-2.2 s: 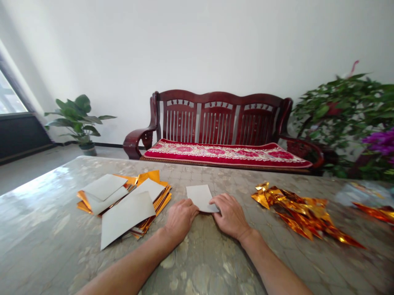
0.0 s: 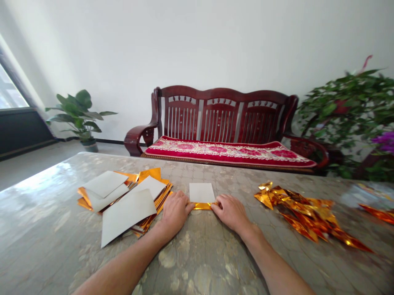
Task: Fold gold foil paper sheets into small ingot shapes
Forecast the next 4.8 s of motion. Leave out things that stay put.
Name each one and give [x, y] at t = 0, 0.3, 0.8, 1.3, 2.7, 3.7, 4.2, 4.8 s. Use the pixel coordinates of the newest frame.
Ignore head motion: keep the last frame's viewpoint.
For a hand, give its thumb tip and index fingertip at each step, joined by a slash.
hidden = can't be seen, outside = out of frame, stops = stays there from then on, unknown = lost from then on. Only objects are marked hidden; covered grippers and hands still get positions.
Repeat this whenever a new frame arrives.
left hand: [193, 202]/[186, 208] [192, 202]/[187, 207] [192, 202]/[187, 205] [198, 206]/[203, 202] [202, 226]/[206, 226] [202, 206]/[207, 195] [200, 202]/[202, 198] [197, 206]/[197, 211]
right hand: [214, 204]/[218, 209] [214, 204]/[218, 209] [214, 203]/[218, 208] [214, 203]/[218, 207] [219, 203]/[216, 200] [211, 204]/[206, 195] [216, 201]/[210, 200] [210, 207]/[209, 210]

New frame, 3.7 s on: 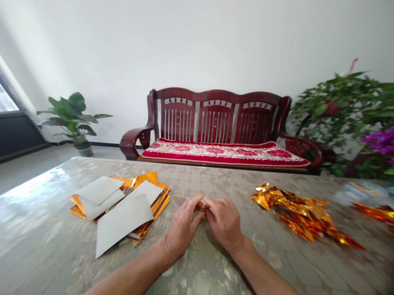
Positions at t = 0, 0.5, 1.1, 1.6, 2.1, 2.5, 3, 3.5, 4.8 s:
left hand: [200, 210]/[204, 199] [197, 206]/[200, 202] [195, 210]/[195, 215] [192, 208]/[191, 216] [192, 206]/[188, 213] [192, 206]/[188, 212] [193, 207]/[188, 212] [199, 216]/[202, 217] [192, 219]/[193, 219]
right hand: [208, 208]/[203, 199] [213, 205]/[208, 204] [208, 211]/[207, 214] [209, 210]/[207, 214] [210, 208]/[209, 211] stops

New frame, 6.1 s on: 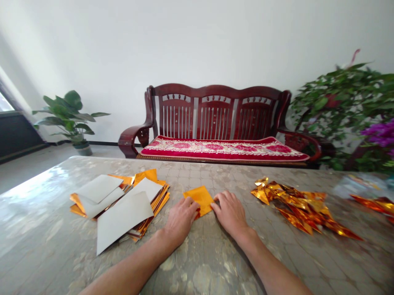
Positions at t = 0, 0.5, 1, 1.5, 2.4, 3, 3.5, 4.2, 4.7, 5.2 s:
gold foil paper sheet with white back: [199, 200] [197, 205] [199, 211] [197, 219] [198, 198] stops
left hand: [197, 211]/[198, 212] [200, 218]/[197, 217] [203, 225]/[200, 224] [196, 206]/[201, 204] [196, 205]/[193, 212] [191, 206]/[191, 209] [188, 204]/[184, 212] [188, 202]/[183, 205] [189, 204]/[192, 200] [191, 219]/[195, 214]
right hand: [214, 203]/[216, 203] [212, 205]/[214, 206] [212, 204]/[211, 204] [203, 207]/[201, 203] [208, 209]/[206, 209] [206, 206]/[208, 211] [207, 205]/[208, 208] [207, 205]/[207, 207] [208, 205]/[207, 202] [203, 214]/[200, 213]

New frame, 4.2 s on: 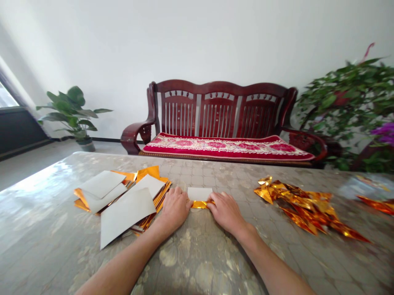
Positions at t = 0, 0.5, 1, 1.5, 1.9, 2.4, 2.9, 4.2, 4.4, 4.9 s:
gold foil paper sheet with white back: [199, 197] [201, 197] [200, 197] [202, 200] [201, 207] [198, 217] stops
left hand: [191, 199]/[186, 202] [192, 201]/[194, 197] [193, 216]/[198, 211] [190, 220]/[196, 210] [193, 204]/[200, 202] [194, 203]/[203, 191] [193, 202]/[202, 188] stops
right hand: [210, 202]/[210, 204] [211, 203]/[209, 199] [206, 211]/[202, 211] [216, 211]/[212, 214] [203, 224]/[192, 227] [211, 209]/[200, 212] [210, 208]/[199, 209] [209, 208]/[198, 208] [209, 208]/[198, 207] [205, 209]/[200, 211]

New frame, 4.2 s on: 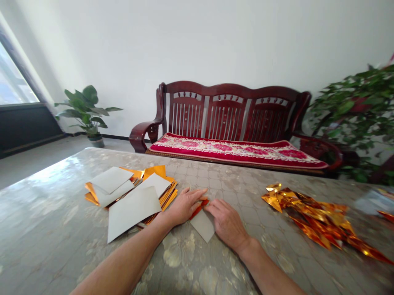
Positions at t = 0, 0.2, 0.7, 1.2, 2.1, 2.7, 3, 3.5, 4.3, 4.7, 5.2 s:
gold foil paper sheet with white back: [202, 220] [202, 221] [202, 221] [202, 221] [202, 222] [208, 213] [209, 212] [209, 204] stops
left hand: [199, 204]/[208, 191] [198, 204]/[208, 191] [198, 204]/[207, 189] [198, 204]/[207, 188] [198, 205]/[207, 189] [198, 207]/[210, 210] [199, 216]/[204, 217] [194, 212]/[204, 213] [199, 209]/[203, 209] [200, 213]/[202, 215] [202, 214]/[198, 213]
right hand: [214, 212]/[204, 210] [214, 212]/[203, 210] [211, 212]/[205, 214] [212, 212]/[203, 210] [210, 213]/[204, 213] [217, 209]/[212, 207] [218, 210]/[215, 209] [212, 216]/[214, 219] [210, 214]/[212, 218] [210, 226]/[207, 214] [219, 208]/[214, 208]

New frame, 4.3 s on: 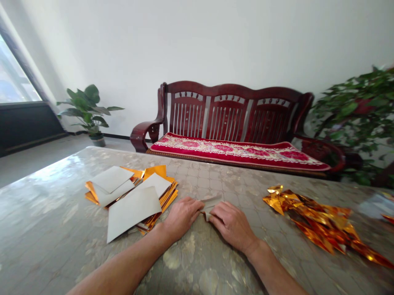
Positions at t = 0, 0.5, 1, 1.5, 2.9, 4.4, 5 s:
left hand: [199, 210]/[203, 210] [200, 214]/[202, 216] [203, 215]/[198, 214] [202, 207]/[199, 211] [198, 202]/[195, 207] [208, 216]/[214, 215] [210, 227]/[212, 210]
right hand: [211, 216]/[212, 219] [210, 227]/[208, 215] [220, 209]/[215, 209] [223, 206]/[219, 206] [221, 203]/[221, 206] [221, 203]/[221, 206] [225, 202]/[225, 205]

